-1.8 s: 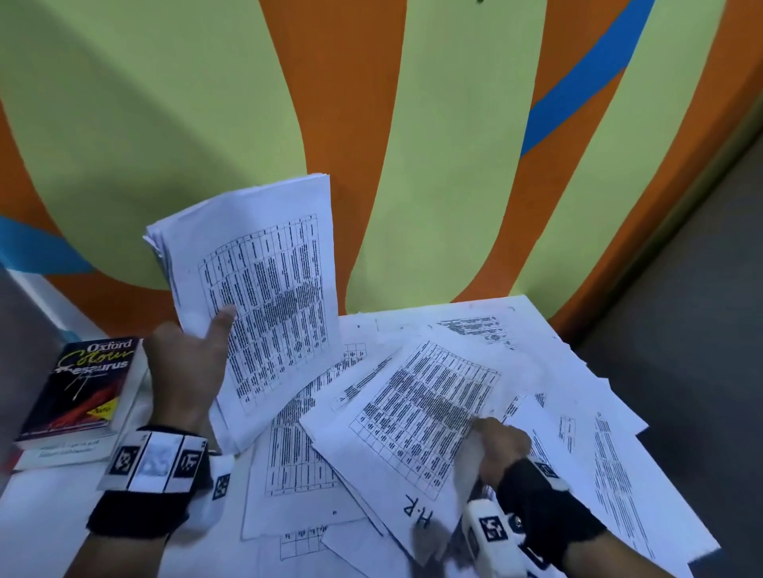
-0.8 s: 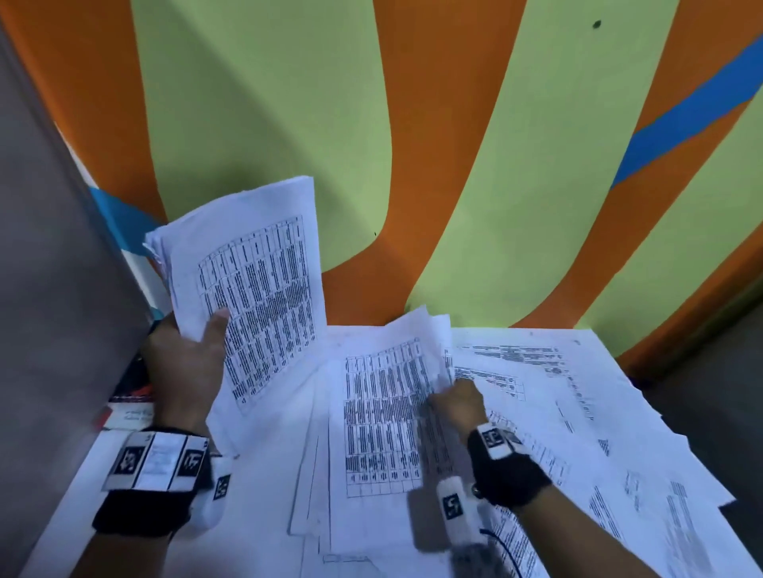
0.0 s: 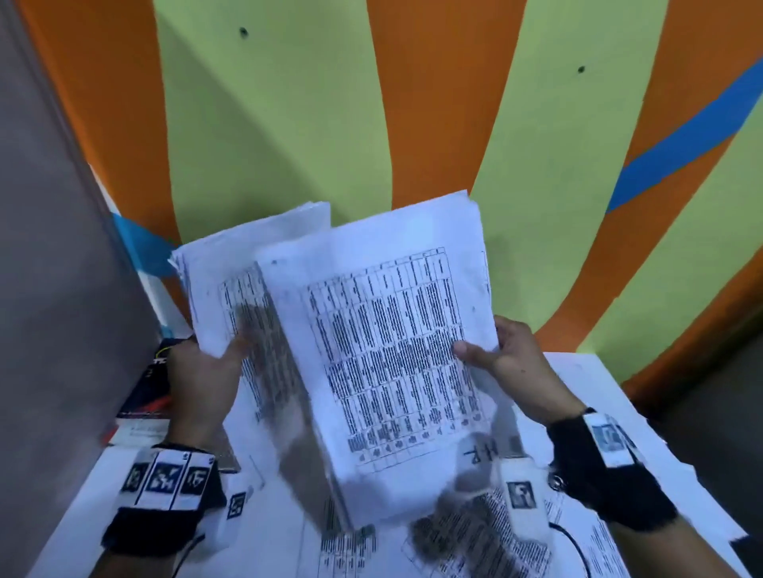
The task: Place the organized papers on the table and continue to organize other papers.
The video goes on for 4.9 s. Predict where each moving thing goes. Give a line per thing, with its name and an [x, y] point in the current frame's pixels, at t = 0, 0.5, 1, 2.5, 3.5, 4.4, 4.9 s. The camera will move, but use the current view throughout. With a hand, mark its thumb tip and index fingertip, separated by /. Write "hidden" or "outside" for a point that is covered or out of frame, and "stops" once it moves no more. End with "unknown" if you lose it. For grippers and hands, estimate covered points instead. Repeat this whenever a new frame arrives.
thick stack of printed papers: [244, 310] [299, 357] [406, 378] [337, 331] [337, 314] [343, 335] [280, 337]
bundle of printed sheets marked H.R: [387, 358] [399, 372] hidden hidden hidden hidden hidden
fanned printed sheets marked H.R: hidden hidden [483, 489] [468, 439] [548, 350] [604, 455] [474, 447]
left hand: [248, 326]/[236, 337] [325, 329]/[335, 327] [372, 367]/[349, 335] [307, 336]/[284, 370] [326, 322]/[296, 349] [310, 338]/[289, 374] [268, 342]/[236, 369]
right hand: [451, 344]/[448, 323] [453, 349]/[450, 339] [450, 358]/[478, 311] [489, 401]/[483, 394] [578, 338]/[581, 336] [631, 447]/[644, 444] [505, 440]/[512, 447]

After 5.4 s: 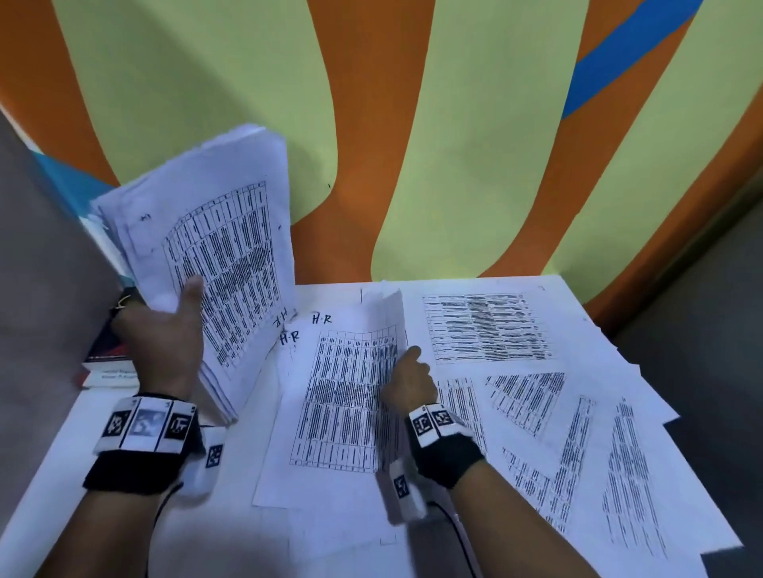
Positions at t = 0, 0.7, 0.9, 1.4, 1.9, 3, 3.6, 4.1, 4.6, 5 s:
thick stack of printed papers: [215, 268] [205, 252] [230, 264] [350, 296] [366, 299] [376, 286] [380, 265] [348, 238] [400, 254] [384, 320]
fanned printed sheets marked H.R: [340, 403] [382, 283] [362, 297] hidden hidden hidden hidden hidden hidden hidden
left hand: [197, 268]/[176, 281] [226, 265]/[210, 279] [268, 267]/[267, 258] [315, 290]/[303, 276] [332, 288]/[322, 260] [338, 261]/[330, 253] [352, 227]/[328, 245] [283, 207]/[278, 189] [262, 246]/[250, 212] [295, 304]/[283, 290]
right hand: [388, 388]/[411, 360] [427, 271]/[431, 276] [402, 275]/[410, 290] [393, 292]/[403, 277] [411, 268]/[419, 218] [418, 260]/[447, 214] [445, 210]/[464, 164] [456, 287]/[459, 263] [497, 268]/[506, 241] [463, 318]/[470, 296]

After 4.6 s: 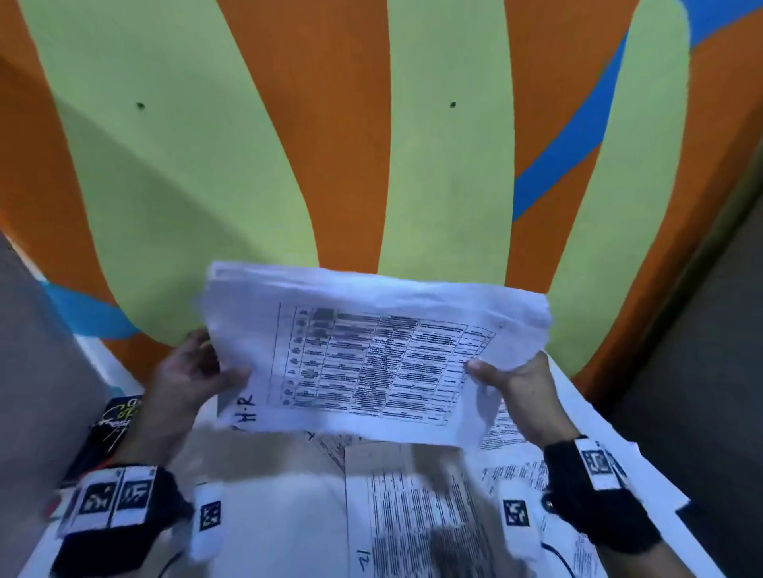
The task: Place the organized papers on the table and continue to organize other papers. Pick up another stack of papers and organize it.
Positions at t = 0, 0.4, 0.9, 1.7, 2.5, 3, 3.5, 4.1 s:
thick stack of printed papers: [376, 358] [368, 421] [368, 422] [365, 420] [347, 360] [308, 364] [281, 361] [245, 359]
printed sheets with page marked 12: [420, 518] [420, 518] [420, 518] [420, 518] [420, 518] [420, 518] [420, 518] [409, 538]
left hand: [243, 363]/[234, 328] [279, 410]/[267, 396] [296, 418]/[276, 399] [289, 399]/[286, 381] [313, 368]/[297, 348] [277, 367]/[266, 394] [264, 375]/[253, 404] [231, 376]/[223, 386]
right hand: [469, 363]/[475, 336] [445, 414]/[449, 390] [450, 419]/[453, 401] [458, 383]/[489, 338] [405, 353]/[408, 328] [467, 468]/[478, 435] [469, 470]/[463, 466] [505, 567]/[499, 565]

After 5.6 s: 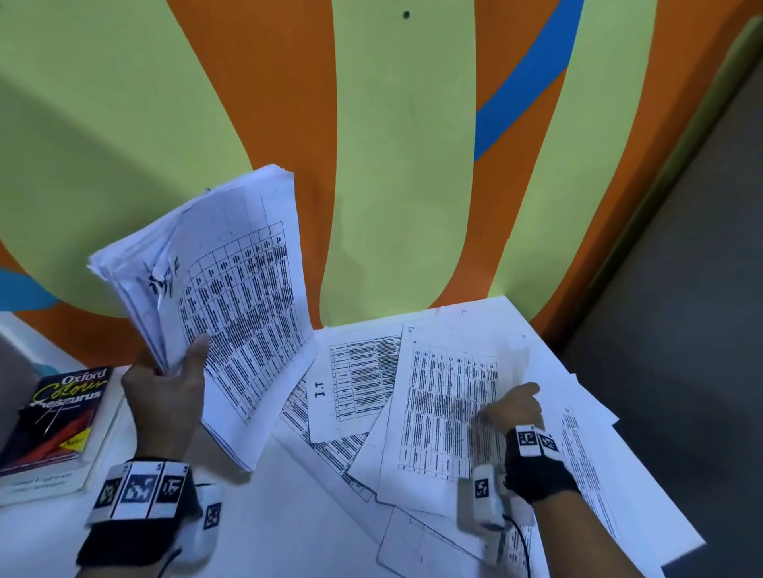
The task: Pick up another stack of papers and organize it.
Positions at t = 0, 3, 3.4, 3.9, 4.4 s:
thick stack of printed papers: [227, 316] [201, 331] [183, 330] [204, 316] [251, 384]
printed sheets with page marked 12: [444, 417] [395, 349] [400, 340] [372, 252] [347, 380]
left hand: [210, 333]/[192, 343] [177, 353]/[168, 356] [165, 349]/[154, 350] [215, 350]/[215, 347] [269, 362]/[277, 364]
right hand: [487, 417]/[530, 397] [400, 363]/[402, 375] [429, 319]/[438, 334] [418, 251]/[423, 241] [384, 352]/[390, 347]

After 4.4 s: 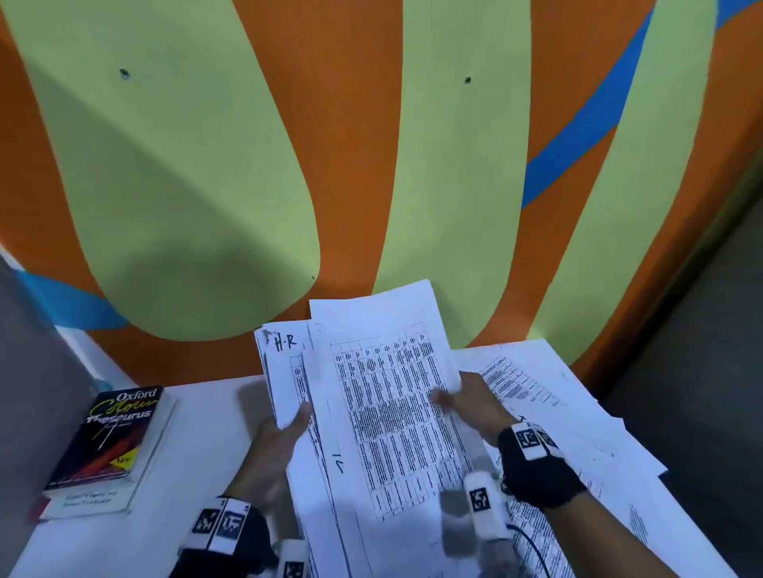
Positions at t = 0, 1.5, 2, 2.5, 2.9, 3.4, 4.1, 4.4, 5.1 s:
thick stack of printed papers: [298, 417] [376, 378] [375, 373] [372, 378] [327, 374] [316, 367] [260, 340] [285, 334] [325, 327]
printed sheets marked I.T: [536, 524] [536, 524] [536, 524] [536, 524] [536, 524] [550, 480] [451, 470] [469, 463] [559, 496]
left hand: [318, 397]/[322, 398] [341, 374]/[316, 348] [333, 349]/[325, 362] [344, 373]/[327, 370] [297, 372]/[292, 381] [290, 366]/[278, 369] [244, 349]/[221, 347] [268, 346]/[243, 332] [308, 338]/[293, 332]
right hand: [426, 392]/[431, 387] [434, 317]/[468, 259] [434, 318]/[442, 291] [416, 354]/[429, 330] [494, 497]/[448, 458] [484, 476]/[472, 478] [457, 467]/[490, 413] [474, 441]/[493, 443] [581, 511]/[635, 496]

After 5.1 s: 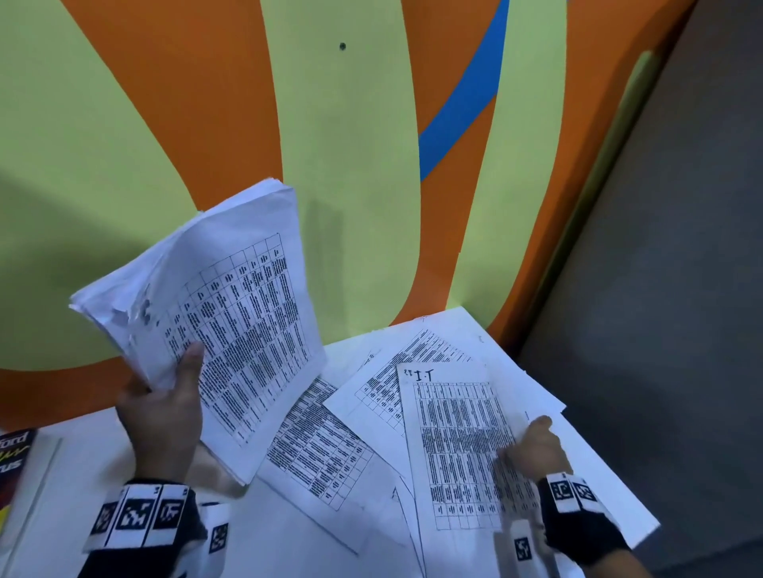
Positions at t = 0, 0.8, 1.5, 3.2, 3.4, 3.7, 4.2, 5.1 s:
thick stack of printed papers: [221, 328] [239, 326] [219, 334] hidden [212, 356] [215, 357] [207, 380] [298, 362]
printed sheets marked I.T: [463, 455] [481, 455] [434, 387] [386, 386] [411, 358] [390, 295] [311, 368] hidden
left hand: [199, 343]/[183, 339] [211, 337]/[206, 344] [195, 346]/[182, 346] unknown
right hand: [501, 457]/[542, 433] [512, 461]/[553, 445] [458, 388]/[472, 397] [431, 371]/[435, 365] [437, 347]/[452, 303] [436, 289]/[438, 261] [354, 339]/[353, 323] [344, 321]/[359, 284]

